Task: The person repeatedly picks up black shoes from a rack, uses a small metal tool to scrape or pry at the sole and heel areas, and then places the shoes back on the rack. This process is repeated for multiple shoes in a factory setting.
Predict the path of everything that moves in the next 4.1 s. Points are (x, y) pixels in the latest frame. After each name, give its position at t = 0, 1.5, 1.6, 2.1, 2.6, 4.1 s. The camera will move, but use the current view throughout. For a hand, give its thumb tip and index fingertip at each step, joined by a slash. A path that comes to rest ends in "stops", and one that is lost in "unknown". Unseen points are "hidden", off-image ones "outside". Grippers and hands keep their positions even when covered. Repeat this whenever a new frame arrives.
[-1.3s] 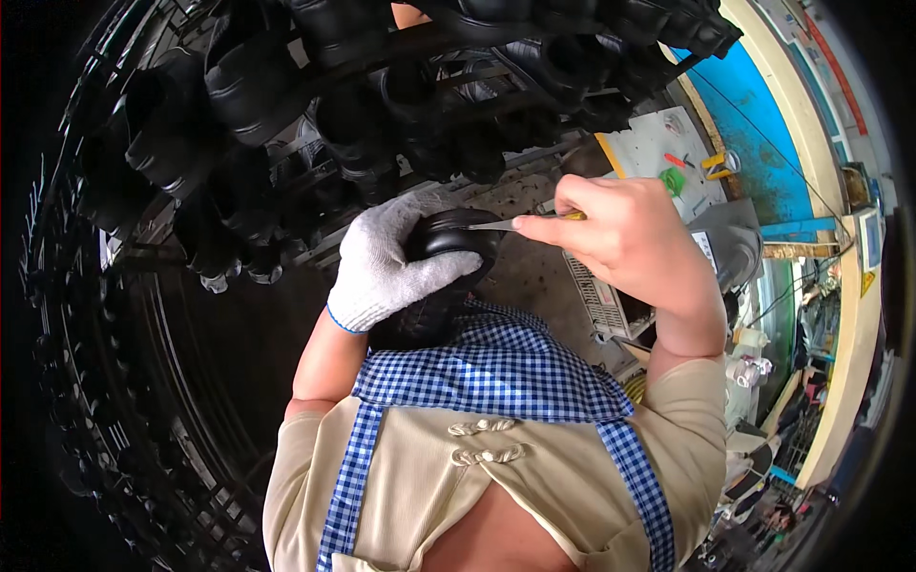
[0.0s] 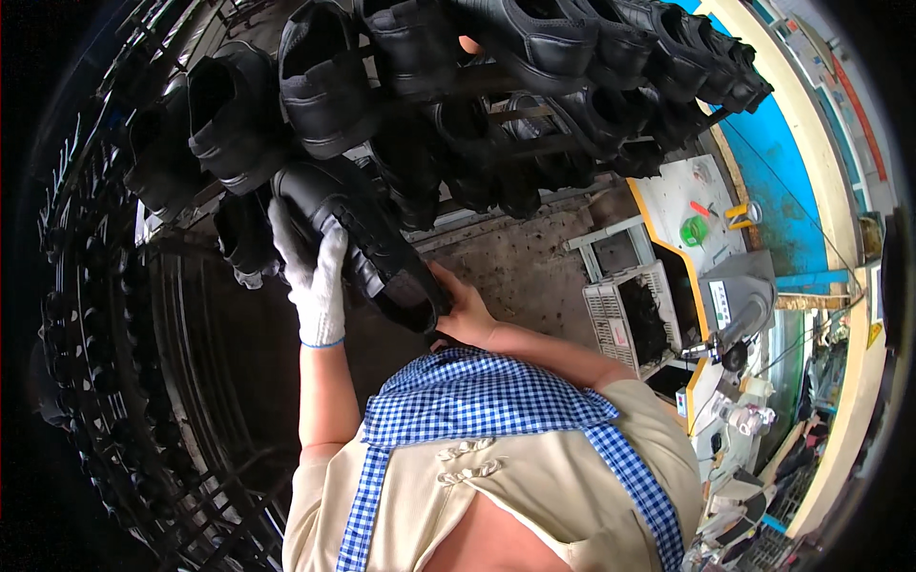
small metal knife with yellow handle: hidden (590, 233) (609, 215) (683, 158) (687, 123) (679, 295)
black shoe: hidden hidden hidden (677, 123) (658, 115) (640, 254)
left hand: (340, 233)/(289, 202) (456, 299)/(457, 282) (467, 300)/(468, 287) (562, 265)/(559, 254) (595, 279)/(592, 268) (668, 278)/(669, 262)
right hand: (418, 319)/(424, 260) (572, 235)/(561, 239) (597, 218)/(586, 219) (679, 150)/(690, 151) (683, 131)/(694, 120) (679, 289)/(685, 270)

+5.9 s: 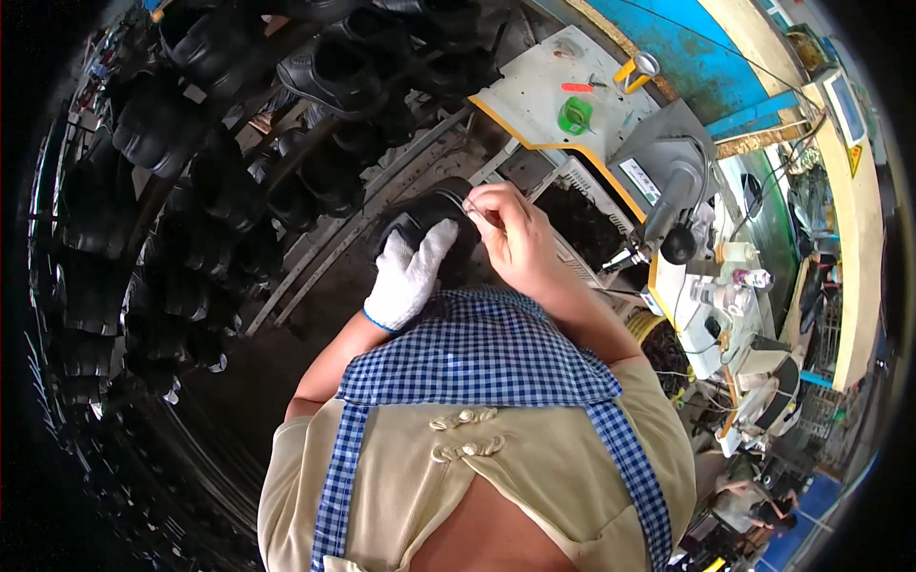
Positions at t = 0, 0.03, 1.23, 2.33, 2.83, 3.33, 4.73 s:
small metal knife with yellow handle: (479, 216) (480, 216) hidden (462, 262) (539, 141) hidden (514, 26)
black shoe: (426, 229) (426, 227) (420, 199) (379, 271) (380, 249) (376, 198) (381, 37)
left hand: (450, 233)/(455, 221) (449, 230)/(456, 218) (486, 302)/(487, 273) (428, 257)/(420, 193) (391, 241)/(387, 175) (284, 161)/(335, 135) (380, 230)/(383, 225)
right hand: (476, 210)/(482, 206) (472, 209)/(479, 203) (509, 217)/(477, 219) (483, 230)/(489, 219) (498, 190)/(502, 182) (470, 293)/(484, 223) (486, 24)/(513, 21)

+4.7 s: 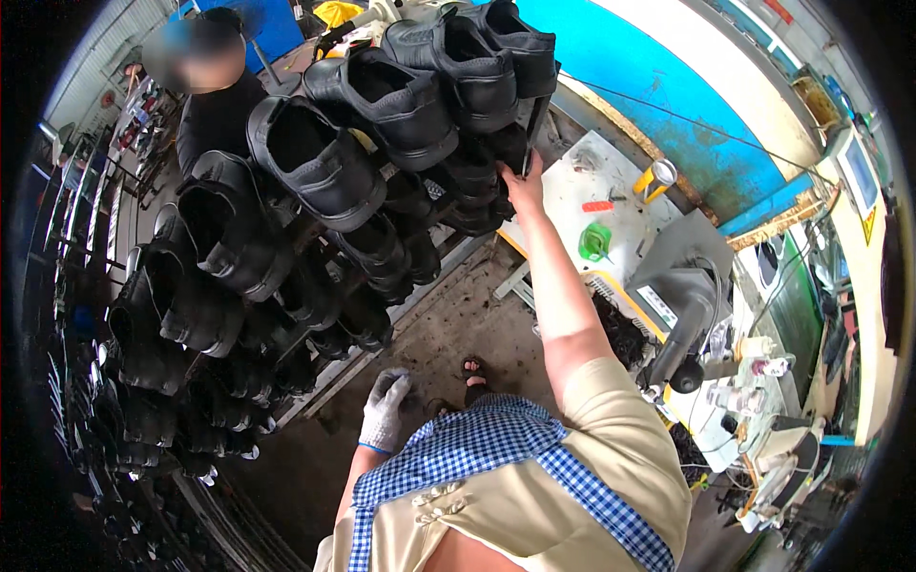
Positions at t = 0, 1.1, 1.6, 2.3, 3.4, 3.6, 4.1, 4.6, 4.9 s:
small metal knife with yellow handle: (527, 160) hidden (484, 410) (487, 404) (507, 393) (492, 405) (500, 399) (509, 392) (515, 388)
black shoe: (504, 147) (482, 365) (439, 382) (428, 397) (454, 393) (439, 383) (435, 391) (475, 394) (462, 407)
left hand: (404, 381)/(406, 374) (468, 373)/(480, 350) (468, 407)/(468, 394) (464, 412)/(463, 409) (467, 404)/(469, 387) (476, 406)/(471, 396) (472, 408)/(469, 394) (454, 417)/(471, 389) (445, 408)/(470, 385)
right hand: (500, 163)/(527, 152) (508, 392)/(513, 333) (497, 405)/(492, 394) (489, 403)/(493, 399) (506, 392)/(502, 387) (502, 396)/(497, 387) (481, 431)/(485, 421) (509, 401)/(516, 366) (495, 414)/(502, 379)

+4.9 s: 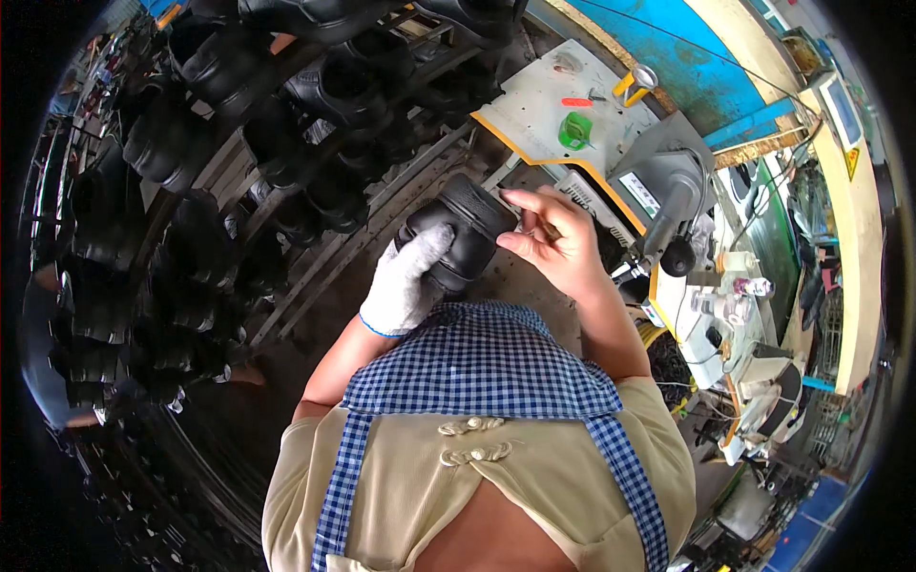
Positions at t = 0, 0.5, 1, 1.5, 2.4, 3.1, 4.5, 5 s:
small metal knife with yellow handle: (518, 209) (517, 255) (518, 240) (518, 245) (519, 222) hidden (457, 282) (475, 282)
black shoe: (458, 233) (421, 240) (431, 226) (428, 228) (427, 224) (469, 209) (392, 301) (416, 280)
left hand: (440, 229)/(466, 212) (463, 260)/(479, 240) (453, 241)/(462, 222) (453, 248)/(461, 230) (452, 239)/(461, 222) (414, 249)/(426, 223) (456, 283)/(455, 221) (461, 281)/(464, 225)
right hand: (496, 243)/(503, 198) (497, 255)/(500, 195) (545, 263)/(505, 236) (536, 266)/(511, 243) (524, 232)/(514, 203) (521, 273)/(522, 230) (483, 262)/(485, 249) (501, 267)/(498, 253)

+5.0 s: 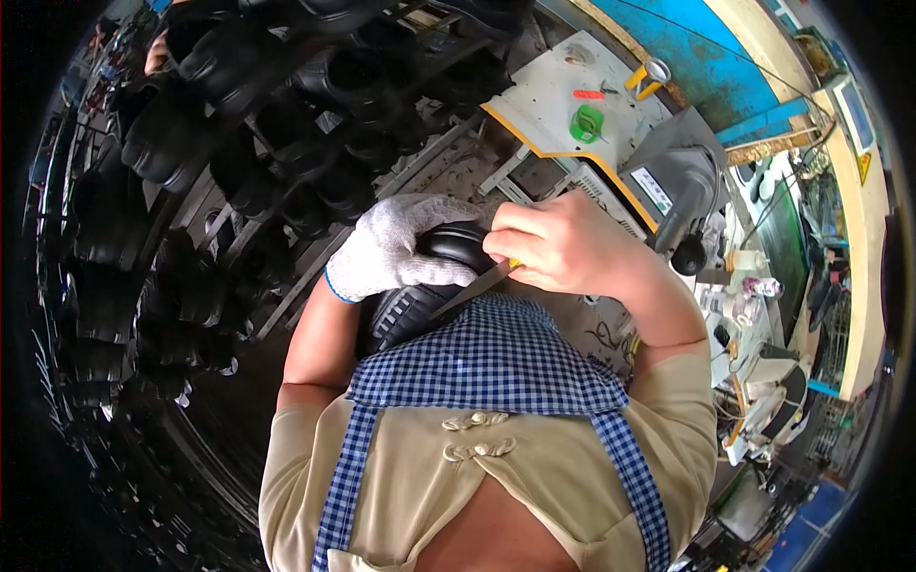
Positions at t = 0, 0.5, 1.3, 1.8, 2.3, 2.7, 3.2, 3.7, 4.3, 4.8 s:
small metal knife with yellow handle: (484, 282) (483, 277) hidden hidden (490, 55) (502, 17) (630, 161) (572, 239) (495, 204) (483, 202)
black shoe: (422, 286) (424, 289) (448, 143) (534, 115) (459, 23) (442, 28) stops
black shoe: (487, 13) (487, 13) (487, 13) (487, 13) (487, 13) (498, 4) (565, 85) (525, 136) (475, 125) (482, 130)
left hand: (469, 280)/(473, 222) (471, 282)/(481, 231) (360, 88)/(362, 81) (439, 149)/(435, 133) (441, 211)/(445, 205) (398, 236)/(403, 229) (488, 200)/(489, 184) (525, 221)/(484, 152) (510, 241)/(445, 159) (507, 231)/(445, 161)
right hand: (511, 266)/(508, 252) (505, 264)/(511, 249) (517, 270)/(546, 208) (549, 196)/(562, 177) (457, 57)/(483, 43) (497, 23)/(510, 9) (602, 146)/(610, 171) (562, 218)/(567, 206) (505, 203)/(504, 183) (493, 213)/(501, 202)

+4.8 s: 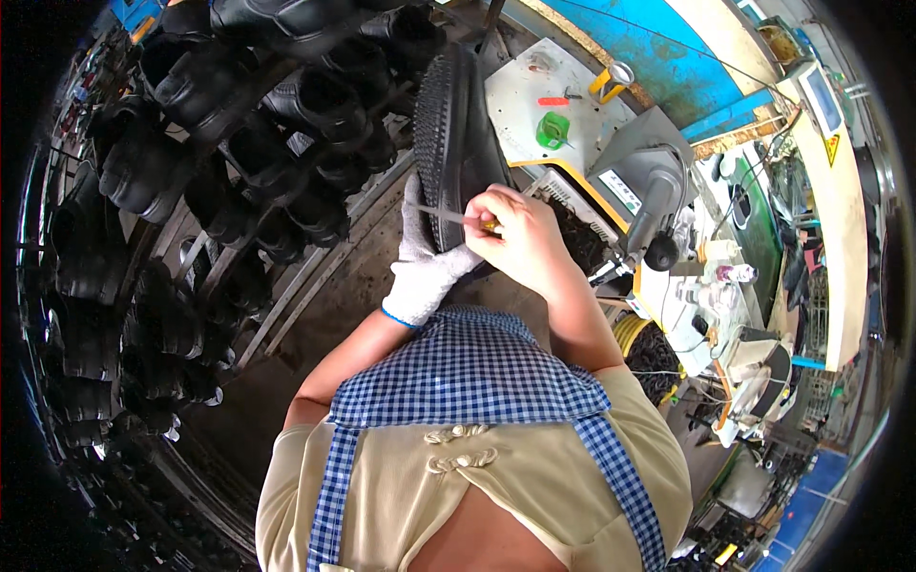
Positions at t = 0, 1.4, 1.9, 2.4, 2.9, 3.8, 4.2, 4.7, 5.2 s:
small metal knife with yellow handle: (458, 217) (573, 225) (430, 236) (413, 263) (430, 255) (493, 175) hidden hidden hidden
black shoe: (458, 150) (371, 223) (334, 249) (335, 258) (344, 251) (352, 261) (403, 235) (511, 188) (525, 7)
left hand: (482, 244)/(418, 179) (378, 219)/(394, 208) (410, 251)/(419, 235) (415, 280)/(420, 252) (419, 277)/(425, 254) (423, 274)/(424, 253) (418, 258)/(422, 239) (458, 228)/(464, 231) (474, 66)/(490, 72)
right hand: (469, 228)/(476, 217) (514, 231)/(538, 181) (441, 236)/(431, 215) (428, 242)/(413, 224) (438, 230)/(427, 223) (480, 176)/(486, 166) (556, 209)/(544, 190) (537, 192)/(571, 161) (472, 157)/(515, 111)

